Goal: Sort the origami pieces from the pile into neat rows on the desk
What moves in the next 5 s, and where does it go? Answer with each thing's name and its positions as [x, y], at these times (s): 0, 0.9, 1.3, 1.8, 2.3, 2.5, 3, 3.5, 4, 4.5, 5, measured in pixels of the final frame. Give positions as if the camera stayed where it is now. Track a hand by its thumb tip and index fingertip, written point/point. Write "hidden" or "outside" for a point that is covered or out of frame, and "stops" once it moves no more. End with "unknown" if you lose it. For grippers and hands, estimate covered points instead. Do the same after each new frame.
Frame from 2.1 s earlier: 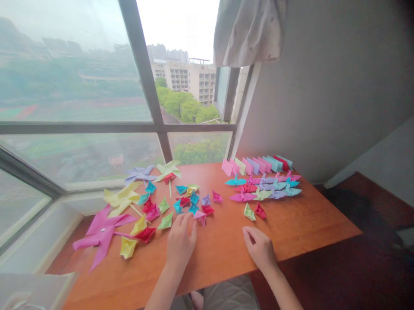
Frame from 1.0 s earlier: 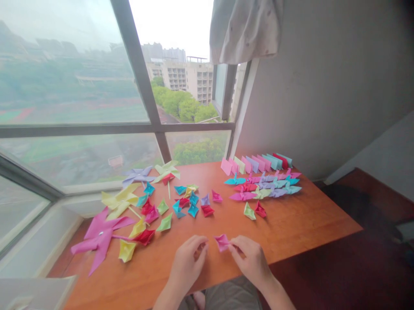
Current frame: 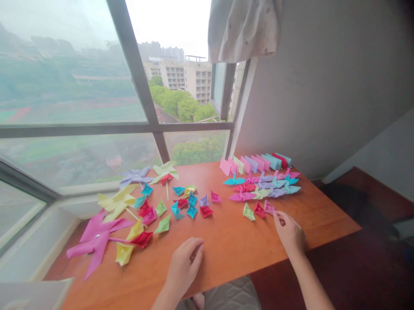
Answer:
blue paper boat: [191, 212] [191, 212] [193, 211] [195, 226] [214, 246] [237, 225] [283, 209] stops
red paper boat: [206, 211] [206, 211] [206, 211] [206, 211] [206, 211] [206, 211] [206, 211] [206, 211] [206, 211] [206, 211] [215, 233]
left hand: [202, 247]/[205, 247] [201, 244]/[204, 242] [193, 222]/[194, 217] [187, 231]/[190, 230] [202, 248]/[208, 248] [198, 247]/[203, 245] [197, 247]/[202, 246] [199, 247]/[203, 246] [199, 243]/[203, 241] [200, 213]/[202, 208] [206, 233]/[209, 235]
right hand: [275, 216]/[275, 215] [270, 222]/[268, 218] [235, 238]/[231, 238] [236, 237]/[231, 237] [224, 247]/[222, 249] [250, 232]/[246, 233] [291, 216]/[290, 215] [290, 215]/[289, 215] [284, 219]/[283, 216] [241, 236]/[237, 236] [239, 236]/[234, 233]

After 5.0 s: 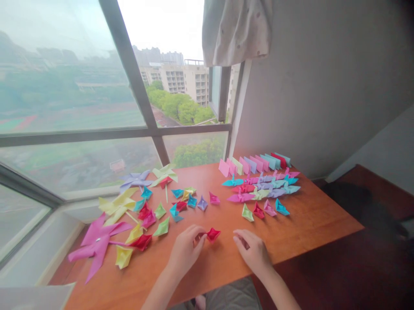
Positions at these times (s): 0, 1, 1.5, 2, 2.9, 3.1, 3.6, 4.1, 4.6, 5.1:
red paper boat: [213, 234] [290, 203] stops
blue paper boat: [176, 214] [176, 214] [176, 214] [176, 214] [176, 214] [175, 213] [198, 232] [204, 247] [229, 227] [302, 204]
left hand: [204, 235]/[207, 237] [198, 246]/[202, 243] [197, 245]/[201, 242] [197, 246]/[201, 243] [171, 214]/[172, 208] [175, 209]/[176, 205] [192, 229]/[194, 229] [198, 250]/[203, 249] [195, 247]/[198, 247] [196, 247]/[199, 247]
right hand: [237, 237]/[233, 235] [300, 209]/[300, 208] [297, 211]/[297, 210] [298, 212]/[298, 210] [303, 212]/[301, 210] [303, 212]/[301, 210] [297, 213]/[297, 210] [212, 252]/[210, 252] [242, 233]/[238, 233] [313, 211]/[312, 211]

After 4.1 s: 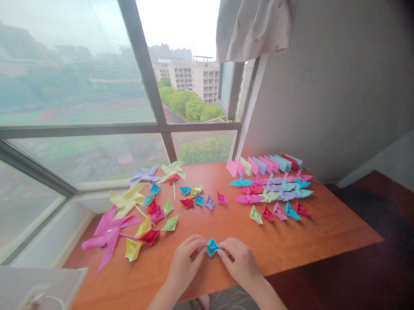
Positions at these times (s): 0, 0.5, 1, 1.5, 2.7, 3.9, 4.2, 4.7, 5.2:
blue paper boat: [212, 247] [238, 229] [315, 209] stops
light green paper boat: [171, 224] [171, 224] [171, 224] [171, 224] [169, 227] [223, 250] [222, 249] [297, 204] [315, 205]
left hand: [206, 249]/[211, 248] [203, 246]/[206, 246] [204, 246]/[207, 246] [204, 246]/[207, 246] [161, 234]/[163, 228] [211, 252]/[215, 254] [209, 249]/[213, 250] [208, 247]/[210, 243] [207, 245]/[210, 242]
right hand: [220, 253]/[217, 251] [251, 236]/[246, 235] [326, 218]/[325, 217] [320, 216]/[320, 215] [240, 243]/[234, 243] [232, 248]/[228, 246] [232, 248]/[229, 249] [296, 218]/[294, 213] unknown

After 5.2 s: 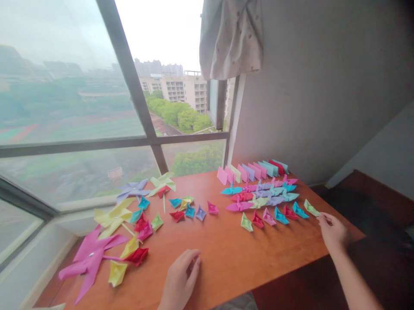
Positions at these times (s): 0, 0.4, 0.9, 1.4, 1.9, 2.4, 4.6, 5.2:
light green paper boat: [297, 209] [308, 209] stops
lavender paper boat: [201, 214] [201, 214] [201, 214] [201, 214] [201, 214] [202, 213] [316, 207] [316, 206]
left hand: [198, 260]/[201, 257] [198, 260]/[201, 256] [199, 259]/[201, 256] [198, 260]/[201, 257] [199, 241]/[204, 235] [200, 223]/[203, 225] [203, 260]/[210, 259] [203, 259]/[210, 258]

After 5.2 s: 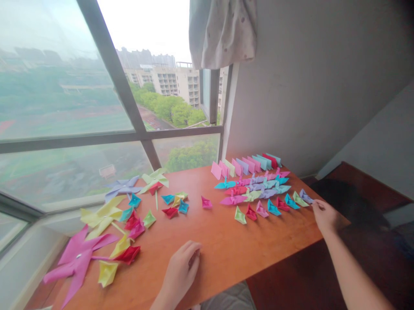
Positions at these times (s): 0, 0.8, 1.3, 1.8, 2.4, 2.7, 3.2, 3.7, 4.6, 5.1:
dark red paper boat: [170, 213] [170, 213] [170, 213] [172, 213] [181, 239] [200, 256] [254, 237] [252, 227] stops
left hand: [197, 254]/[204, 253] [197, 254]/[204, 252] [195, 251]/[201, 249] [165, 216]/[167, 209] [172, 239]/[177, 237] [192, 255]/[198, 254] [195, 263]/[202, 263] [194, 262]/[202, 262] [194, 257]/[201, 255] [185, 217]/[186, 212]
right hand: [315, 203]/[315, 202] [220, 236]/[215, 237] [210, 240]/[205, 242] [210, 238]/[206, 241] [208, 244]/[204, 239] [211, 260]/[207, 260] [260, 247]/[262, 249] [257, 235]/[259, 236] [235, 243]/[232, 243] [231, 242]/[226, 240]

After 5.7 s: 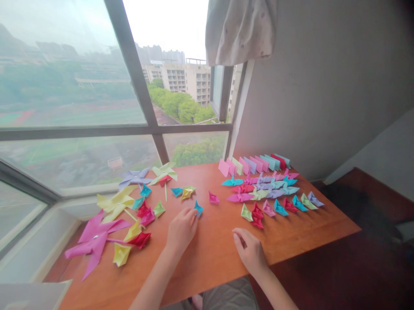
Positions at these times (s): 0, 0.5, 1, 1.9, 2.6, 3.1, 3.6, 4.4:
teal paper boat: [199, 208] [223, 252] [228, 256] [267, 219] stops
yellow paper boat: [121, 254] [121, 254] [121, 254] [121, 254] [121, 254] [121, 254] [155, 251] [208, 246]
left hand: [196, 216]/[199, 216] [213, 251]/[221, 250] [217, 251]/[223, 252] [194, 236]/[198, 235] [188, 237]/[193, 235] [120, 248]/[122, 239] unknown
right hand: [237, 236]/[232, 234] [233, 248]/[228, 245] [240, 261]/[237, 262] [272, 226]/[273, 227] [243, 239]/[242, 243] [231, 239]/[230, 244] [231, 239]/[230, 244] [229, 246]/[225, 236]

